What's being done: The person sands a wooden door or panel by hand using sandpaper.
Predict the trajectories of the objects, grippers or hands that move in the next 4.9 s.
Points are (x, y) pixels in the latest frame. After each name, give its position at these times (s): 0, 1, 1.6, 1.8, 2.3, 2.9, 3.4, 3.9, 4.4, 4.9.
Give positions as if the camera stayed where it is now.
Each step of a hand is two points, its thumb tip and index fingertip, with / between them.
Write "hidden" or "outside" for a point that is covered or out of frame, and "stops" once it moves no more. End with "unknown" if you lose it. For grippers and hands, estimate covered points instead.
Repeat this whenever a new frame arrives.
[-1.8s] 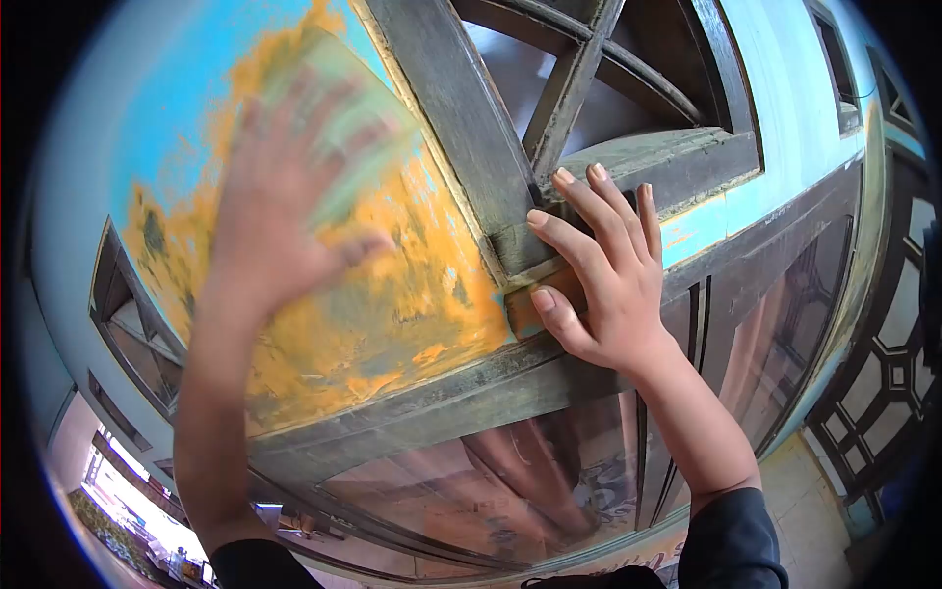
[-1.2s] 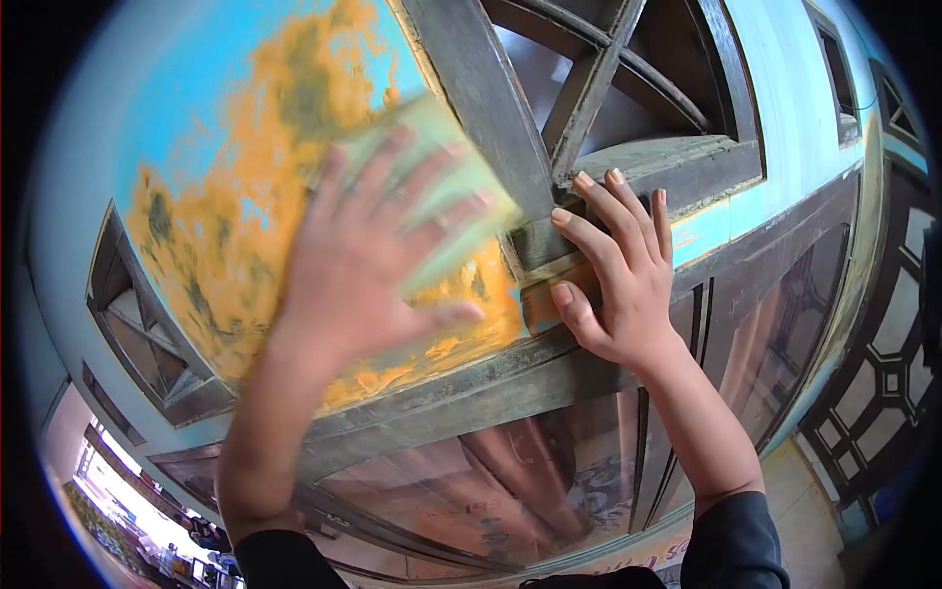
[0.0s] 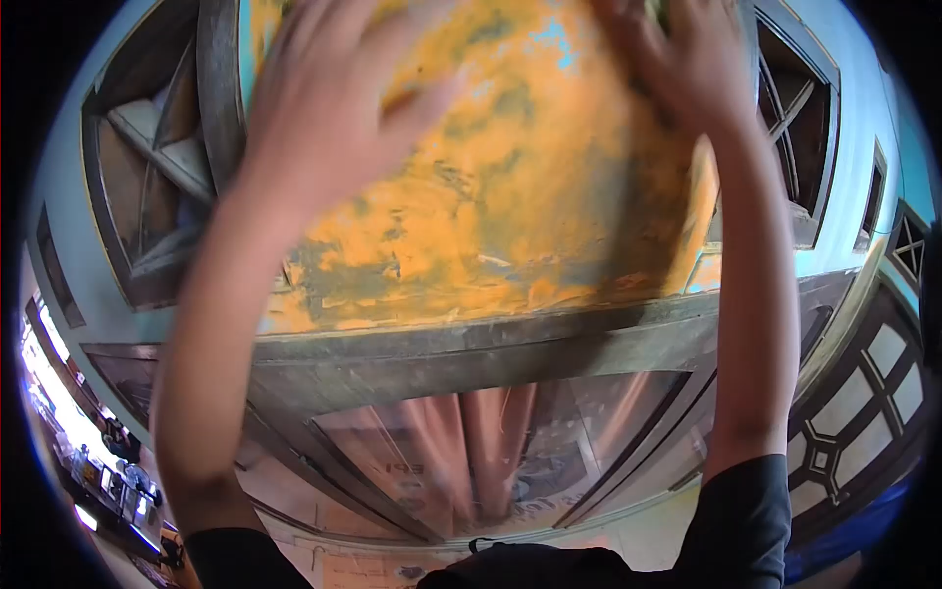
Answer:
folded olive-green sandpaper sheet: (651, 15) outside outside (602, 124) (570, 313) (654, 293) (539, 325) (570, 293) (536, 307) (505, 320)
left hand: (442, 74)/(442, 2) outside outside (424, 217)/(406, 110) (435, 338)/(396, 263) (440, 349)/(398, 283) (393, 336)/(347, 275) (382, 337)/(359, 288) (371, 339)/(359, 299) (376, 339)/(370, 301)
right hand: (605, 8)/outside outside (572, 10)/outside (506, 198)/(542, 65) (479, 350)/(523, 262) (569, 322)/(637, 253) (457, 371)/(499, 286) (469, 350)/(521, 266) unknown

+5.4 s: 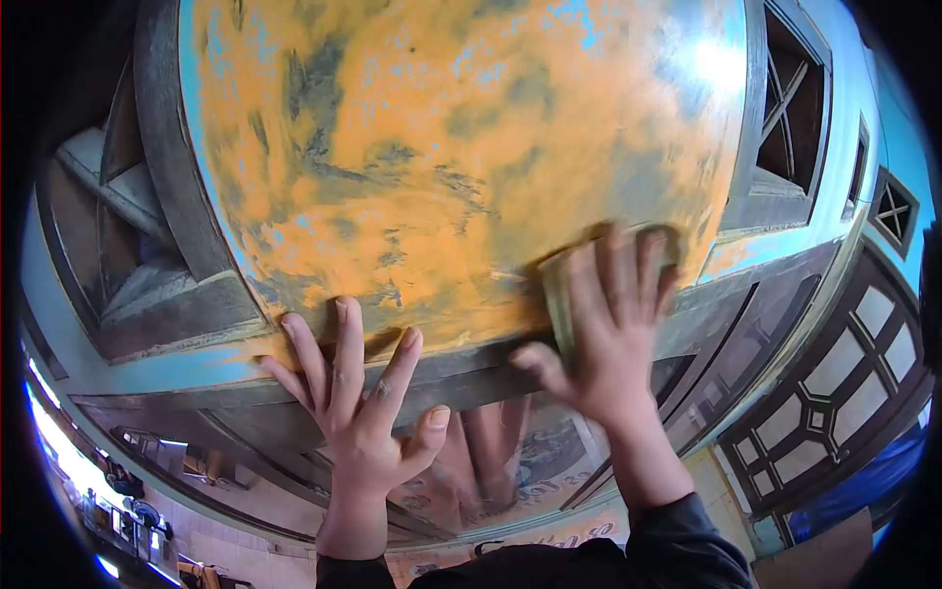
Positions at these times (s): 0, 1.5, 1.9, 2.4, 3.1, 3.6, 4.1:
folded olive-green sandpaper sheet: (606, 287) (749, 284) (716, 299) (735, 290) (716, 294) (734, 286) (735, 285)
left hand: (438, 398)/(413, 332) (651, 319)/(650, 247) unknown
right hand: (511, 351)/(562, 248) (698, 297)/(734, 251) (661, 335)/(695, 277) (678, 318)/(712, 270) (657, 341)/(684, 280) (687, 341)/(726, 271) (692, 306)/(703, 274)

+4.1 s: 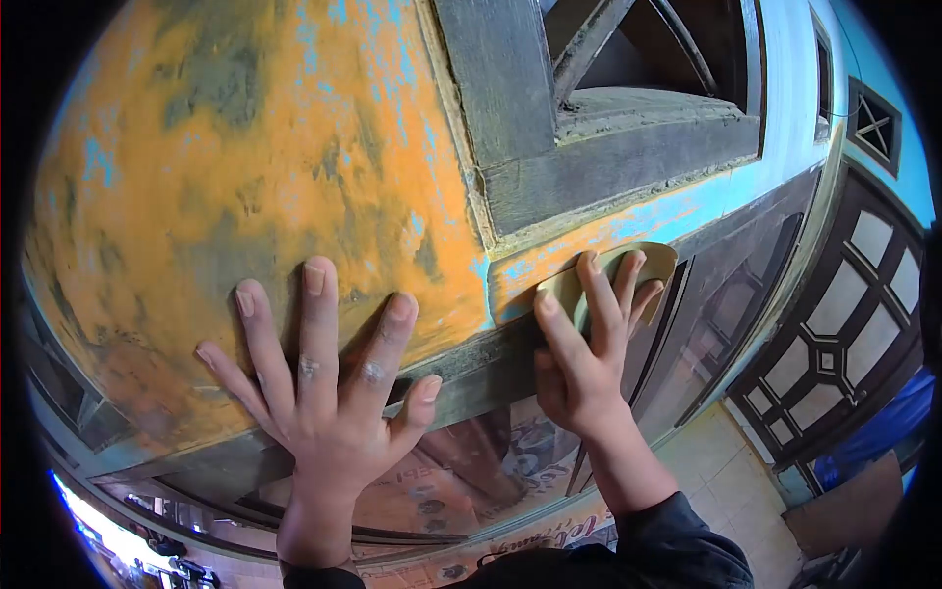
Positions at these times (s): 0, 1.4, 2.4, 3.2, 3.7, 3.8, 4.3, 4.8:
folded olive-green sandpaper sheet: (606, 294) (586, 300) (584, 318) (572, 281) (573, 314) (571, 291) (572, 334) (560, 354)
right hand: (538, 336)/(529, 296) (522, 342)/(499, 297) (517, 365)/(494, 319) (494, 327)/(462, 261) (504, 349)/(479, 291) (493, 334)/(467, 265) (503, 366)/(480, 308) (497, 372)/(481, 315)

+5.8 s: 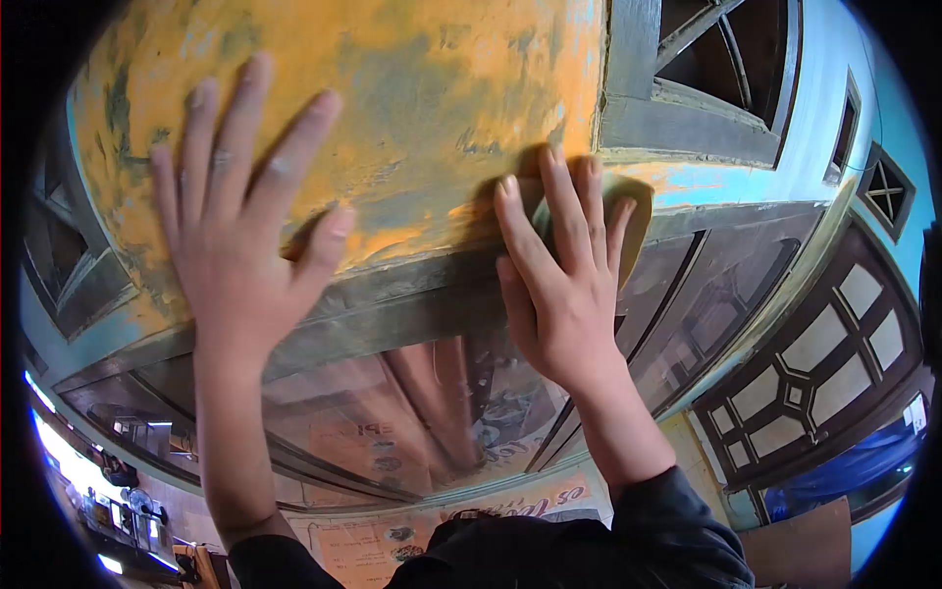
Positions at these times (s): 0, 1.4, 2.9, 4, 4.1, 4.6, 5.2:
folded olive-green sandpaper sheet: (586, 233) (401, 209) (510, 232) (455, 282) (500, 270) (556, 256) (421, 245)
left hand: (343, 204)/(317, 100) (216, 223)/(199, 134) (243, 355)/(204, 294) (238, 369)/(207, 316) (236, 372)/(203, 317) (218, 364)/(183, 313) (199, 341)/(176, 295)
right hand: (508, 259)/(498, 188) (352, 265)/(306, 197) (409, 263)/(453, 168) (400, 319)/(414, 243) (436, 300)/(460, 223) (493, 301)/(504, 231) (352, 309)/(349, 242)

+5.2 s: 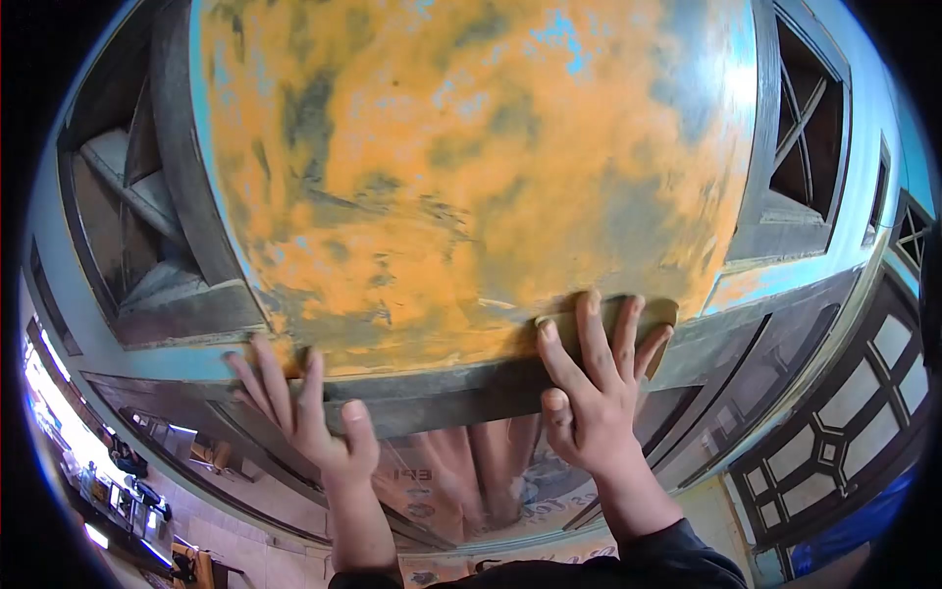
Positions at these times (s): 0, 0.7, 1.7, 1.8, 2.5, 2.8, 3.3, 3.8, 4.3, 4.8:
folded olive-green sandpaper sheet: (609, 336) (565, 346) (569, 334) (569, 332) (566, 330) (585, 336) (595, 320) (582, 295) (559, 322) (550, 340)
left hand: (354, 400)/(318, 346) (400, 417)/(386, 378) (387, 431)/(389, 382) (387, 432)/(389, 381) (383, 415)/(365, 370) (388, 413)/(369, 369) (398, 412)/(373, 351) (394, 367)/(376, 318) (388, 374)/(385, 332) (389, 384)/(383, 334)
right hand: (542, 384)/(539, 324) (486, 392)/(485, 340) (480, 384)/(486, 325) (479, 380)/(485, 319) (490, 384)/(486, 326) (505, 388)/(506, 333) (498, 371)/(512, 306) (484, 362)/(496, 284) (469, 386)/(468, 316) (467, 394)/(463, 332)

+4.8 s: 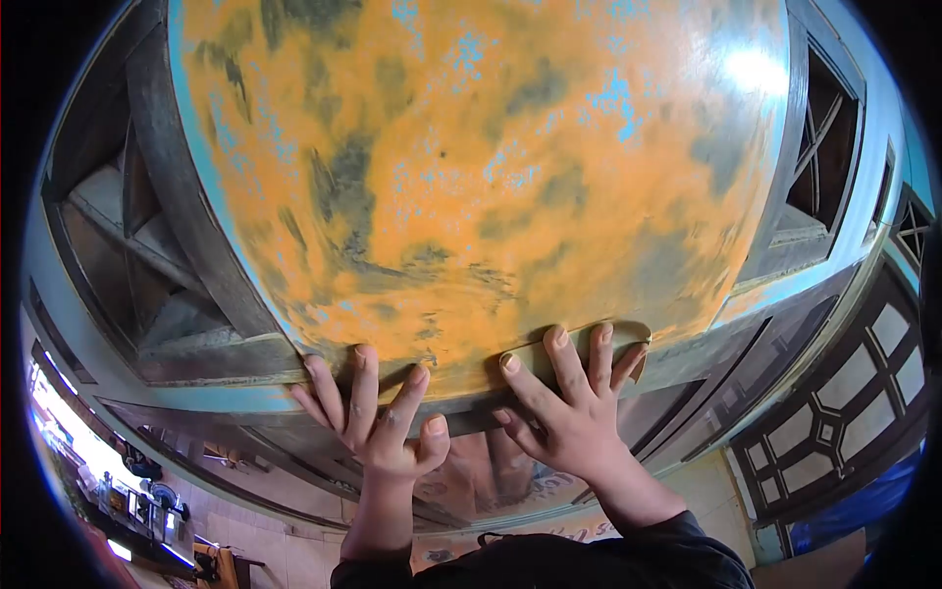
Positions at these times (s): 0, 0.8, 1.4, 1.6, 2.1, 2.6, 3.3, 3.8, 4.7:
folded olive-green sandpaper sheet: (574, 362) (589, 358) (607, 341) (627, 255) (686, 125) (673, 146) (705, 76) (695, 87) (688, 72)
left hand: (433, 413)/(422, 367) (436, 408)/(423, 366) (447, 356)/(419, 308) (461, 327)/(426, 245) (474, 195)/(438, 48) unknown
right hand: (499, 410)/(497, 361) (515, 406)/(516, 353) (524, 395)/(529, 336) (527, 338)/(526, 242) (543, 246)/(572, 79) (546, 285)/(551, 142) (587, 195)/(585, 46) (571, 221)/(602, 47) (592, 172)/(587, 33)

